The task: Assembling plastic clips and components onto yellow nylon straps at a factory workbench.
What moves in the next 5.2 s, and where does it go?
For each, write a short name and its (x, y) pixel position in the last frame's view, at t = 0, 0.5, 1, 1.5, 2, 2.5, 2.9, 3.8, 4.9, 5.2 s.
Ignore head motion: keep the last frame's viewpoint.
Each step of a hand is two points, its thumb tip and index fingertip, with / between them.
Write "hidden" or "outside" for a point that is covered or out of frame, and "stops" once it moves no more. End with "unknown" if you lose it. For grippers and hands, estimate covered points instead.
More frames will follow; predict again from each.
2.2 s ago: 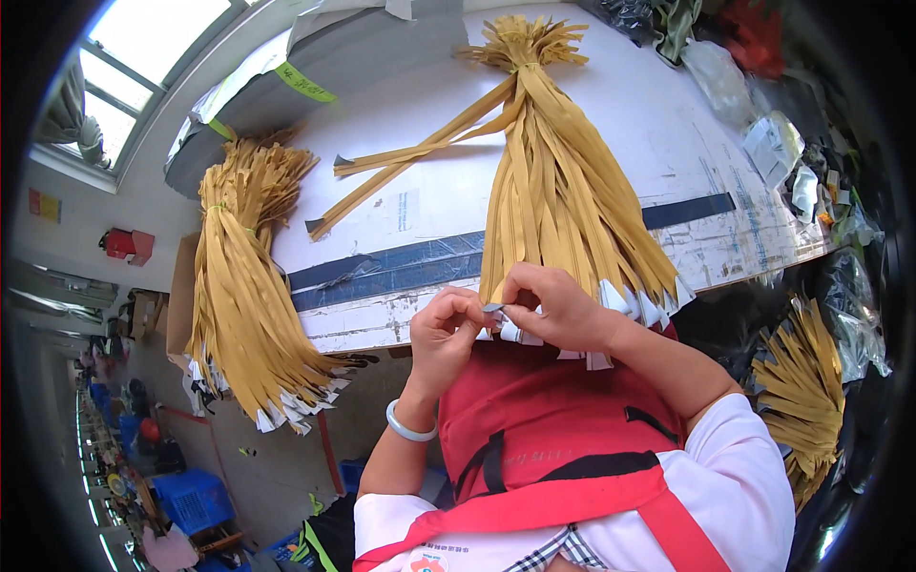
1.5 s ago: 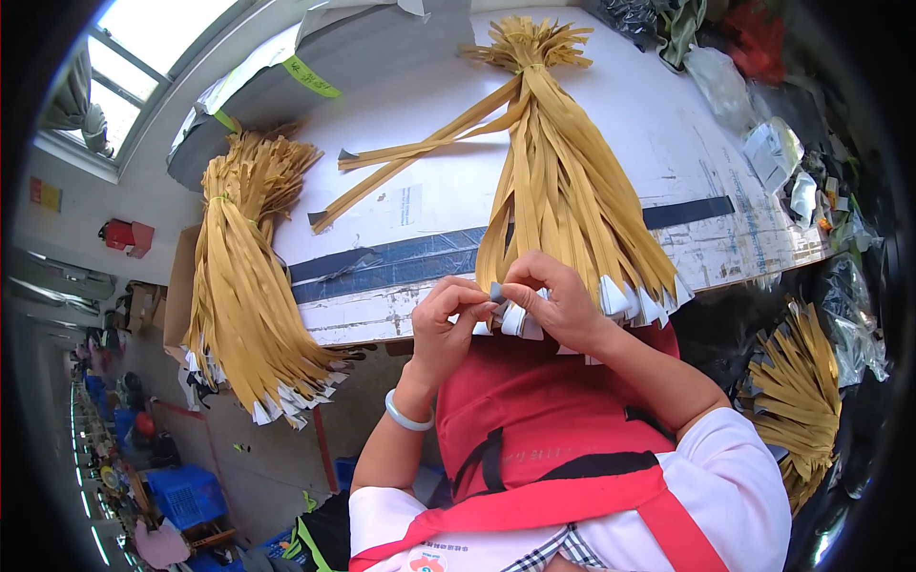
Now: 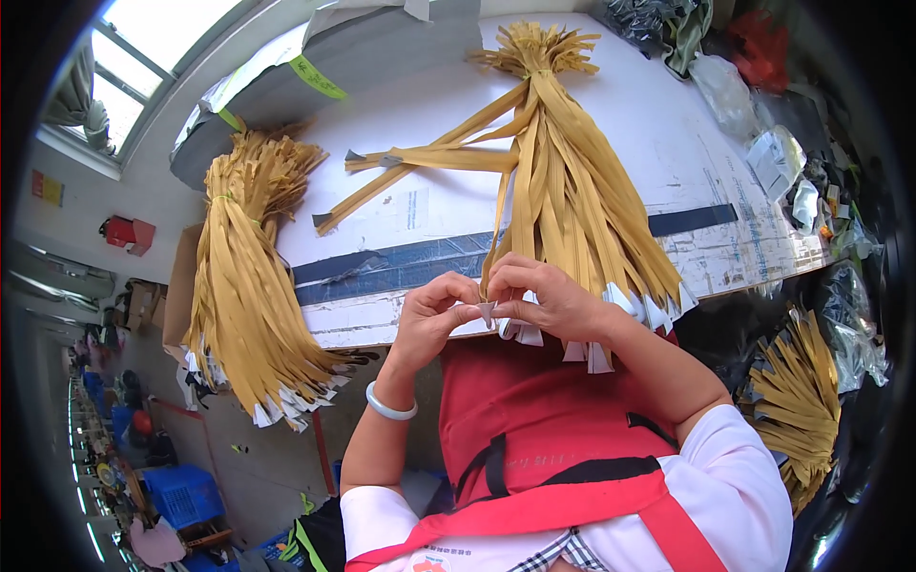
yellow strap with grey tip: (502, 196) (513, 197) (512, 202) (504, 206) (469, 150) (482, 156) stops
yellow strap with grey tip: hidden hidden hidden hidden hidden (509, 219) (509, 216) (534, 189) (491, 188) (521, 203)
left hand: (481, 313)/(475, 306) (491, 302)/(487, 292) (485, 297)/(484, 282) (496, 306)/(494, 298) (347, 267)/(343, 264) (505, 312)/(493, 298) (496, 323)/(496, 316) (509, 306)/(506, 293) (443, 302)/(441, 308) (497, 322)/(495, 322)
right hand: (495, 308)/(495, 298) (495, 306)/(506, 298) (505, 289)/(503, 285) (507, 296)/(511, 297) (534, 272)/(538, 280) (537, 295)/(545, 295) (509, 317)/(510, 306) (522, 306)/(522, 297) (571, 244)/(575, 255) (517, 309)/(530, 309)

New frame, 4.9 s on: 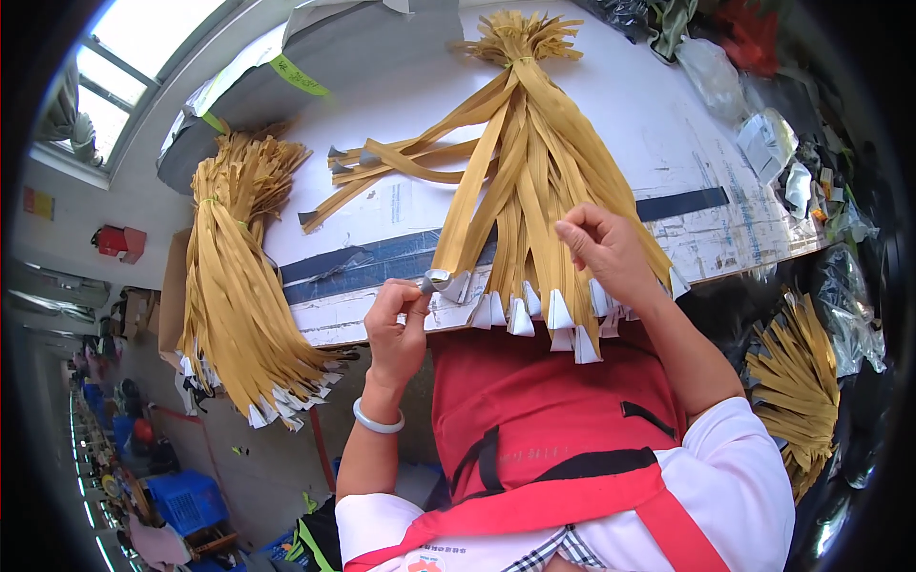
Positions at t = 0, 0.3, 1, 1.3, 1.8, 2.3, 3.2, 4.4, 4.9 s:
yellow strap with grey tip: (474, 179) (504, 194) (450, 123) (450, 123) (450, 123) (450, 123) (450, 123) hidden hidden
yellow strap with grey tip: hidden (480, 222) (491, 199) (506, 192) (507, 185) (510, 188) (446, 157) (448, 133) (448, 133)
yellow strap with grey tip: hidden hidden hidden hidden hidden hidden (504, 210) (509, 188) (509, 188)
left hand: (430, 296)/(427, 302) (485, 314)/(482, 315) (459, 301)/(447, 295) (483, 308)/(475, 301) (493, 295)/(483, 278) (483, 282)/(474, 288) (376, 266)/(371, 261) (484, 297)/(477, 293) (491, 295)/(486, 289)
right hand: (556, 233)/(562, 245) (504, 300)/(517, 300) (503, 313)/(508, 306) (487, 301)/(486, 291) (503, 287)/(500, 285) (499, 282)/(502, 277) (534, 238)/(538, 248) (503, 295)/(501, 285) (499, 294)/(510, 291)

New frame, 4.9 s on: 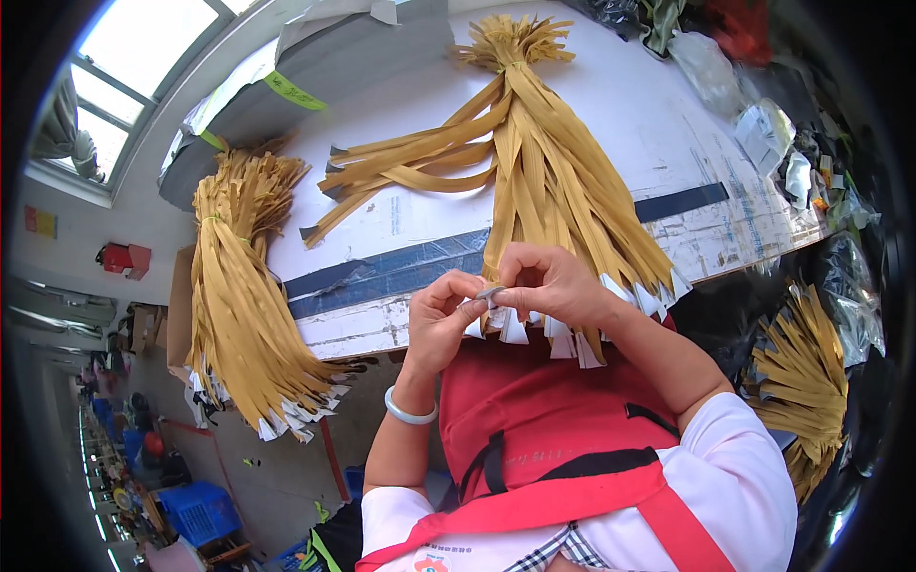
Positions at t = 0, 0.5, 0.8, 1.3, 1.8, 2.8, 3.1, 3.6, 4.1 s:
yellow strap with grey tip: (504, 196) (504, 197) (503, 201) (440, 149) (440, 149) hidden hidden hidden hidden
yellow strap with grey tip: hidden hidden hidden (499, 218) (498, 217) (503, 197) (498, 198) (502, 204) (446, 170)
left hand: (491, 304)/(486, 298) (497, 312)/(493, 299) (489, 307)/(483, 304) (446, 323)/(459, 305) (472, 329)/(463, 318) (483, 310)/(481, 299) (486, 302)/(478, 294) (477, 306)/(475, 287) (354, 278)/(344, 274)
right hand: (498, 303)/(510, 300) (502, 283)/(503, 279) (502, 286)/(505, 292) (518, 293)/(527, 298) (502, 313)/(510, 313) (493, 299)/(493, 296) (491, 306)/(494, 299) (498, 289)/(498, 288) (531, 256)/(536, 265)

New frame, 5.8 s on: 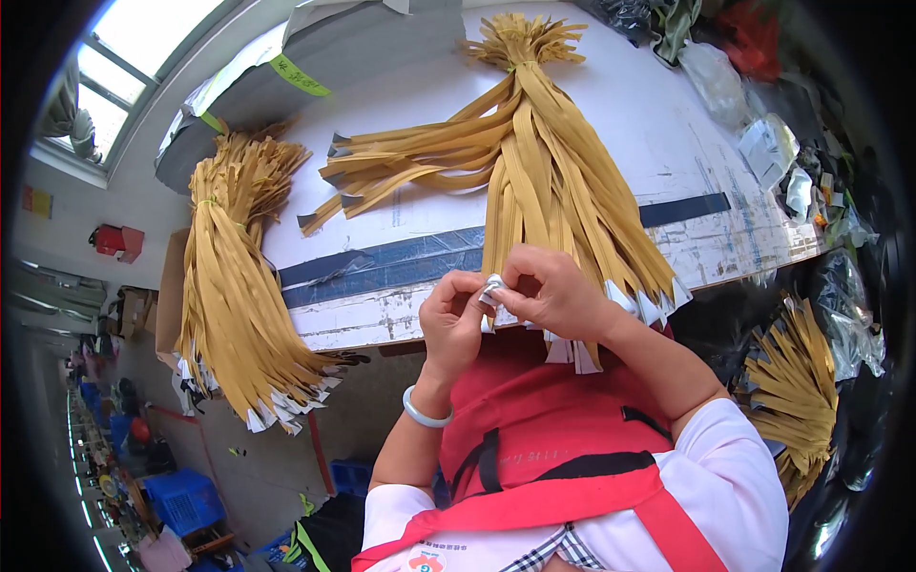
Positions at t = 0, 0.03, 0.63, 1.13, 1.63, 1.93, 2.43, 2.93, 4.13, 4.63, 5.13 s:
yellow strap with grey tip: (495, 196) (496, 197) (501, 201) (461, 171) stops
yellow strap with grey tip: hidden hidden hidden (467, 214) (474, 210) (495, 203) (504, 203) (506, 205) (463, 138) stops
left hand: (496, 294)/(491, 291) (495, 292)/(491, 290) (491, 304)/(482, 303) (441, 303)/(453, 283) (493, 313)/(484, 307) (488, 304)/(483, 300) (492, 306)/(489, 301) (473, 290)/(479, 274) (514, 319)/(517, 309) (541, 349)/(559, 330) (537, 334)/(536, 325)
right hand: (501, 302)/(511, 296) (501, 297)/(511, 291) (507, 290)/(513, 296) (512, 303)/(520, 303) (500, 299)/(504, 293) (498, 312)/(500, 302) (499, 315)/(505, 313) (503, 289)/(498, 281) (540, 302)/(547, 297) (567, 317)/(574, 312) (557, 316)/(561, 308)

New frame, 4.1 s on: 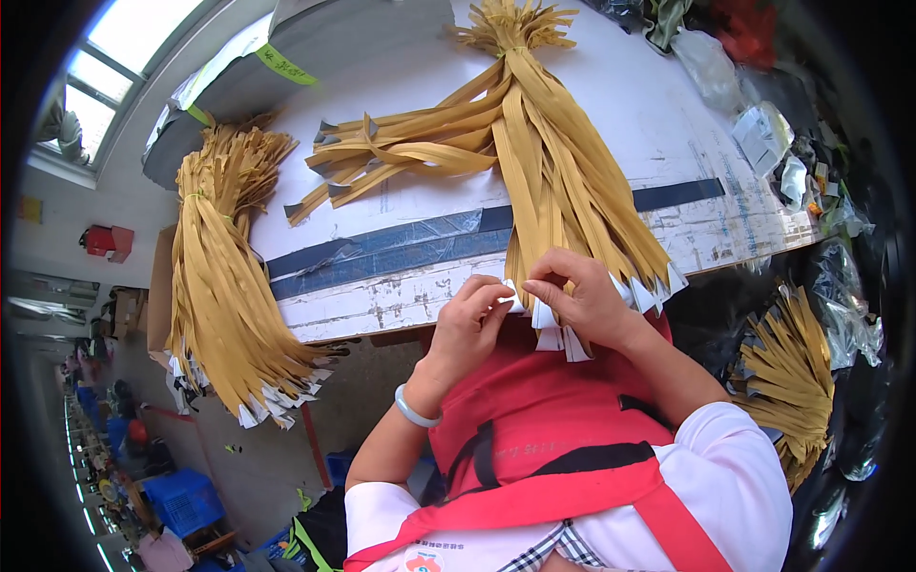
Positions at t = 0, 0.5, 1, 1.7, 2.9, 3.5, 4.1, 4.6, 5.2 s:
yellow strap with grey tip: (517, 200) (524, 202) (524, 200) (526, 187) (525, 195) (507, 134) stops
left hand: (505, 305)/(508, 294) (534, 336)/(552, 316) (529, 320)/(528, 311) (518, 280)/(517, 275) (498, 291)/(496, 290) (522, 329)/(521, 321) (506, 355)/(501, 339) (489, 332)/(482, 323) (480, 320)/(469, 299)
right hand: (531, 286)/(538, 281) (559, 302)/(566, 297) (549, 300)/(553, 293) (535, 292)/(533, 283) (552, 287)/(559, 295) (545, 326)/(549, 317) (519, 344)/(518, 334) (503, 331)/(509, 324) (500, 292)/(497, 287)

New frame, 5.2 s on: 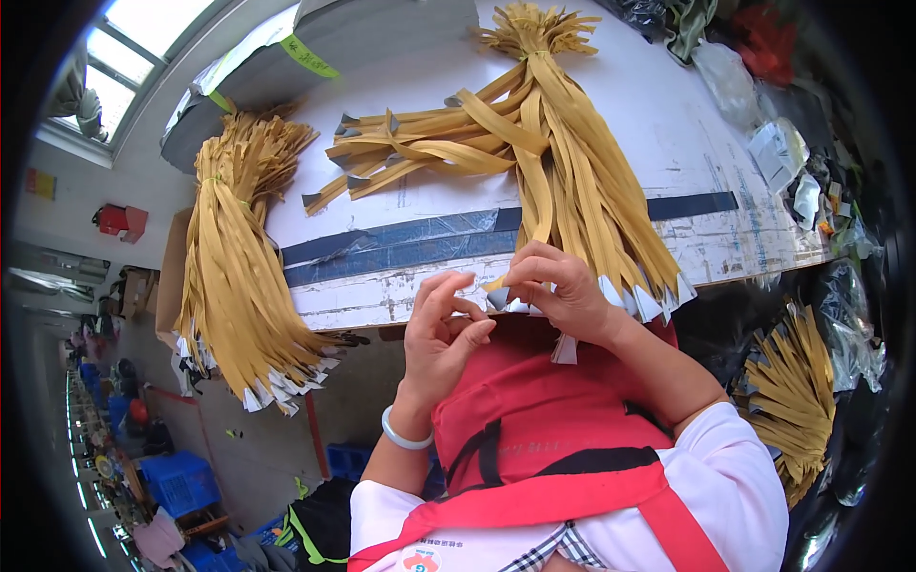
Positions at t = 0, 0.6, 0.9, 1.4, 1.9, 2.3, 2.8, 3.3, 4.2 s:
yellow strap with grey tip: (538, 203) (509, 190) (457, 125) (457, 125) hidden hidden hidden hidden hidden
yellow strap with grey tip: hidden hidden hidden (544, 209) (535, 190) (535, 181) (539, 184) (538, 183) (456, 121)
left hand: (489, 319)/(480, 297) (431, 302)/(429, 305) (424, 291)/(423, 284) (542, 345)/(543, 340) (530, 313)/(525, 284) (523, 300)/(515, 273) (517, 294)/(509, 284) (519, 292)/(513, 290) (368, 246)/(367, 237)
right hand: (511, 292)/(508, 287) (539, 275)/(545, 281) (566, 264)/(573, 268) (582, 307)/(572, 295) (536, 287)/(541, 282) (529, 268)/(532, 270) (527, 297)/(525, 288) (520, 266)/(527, 262) (557, 247)/(565, 254)

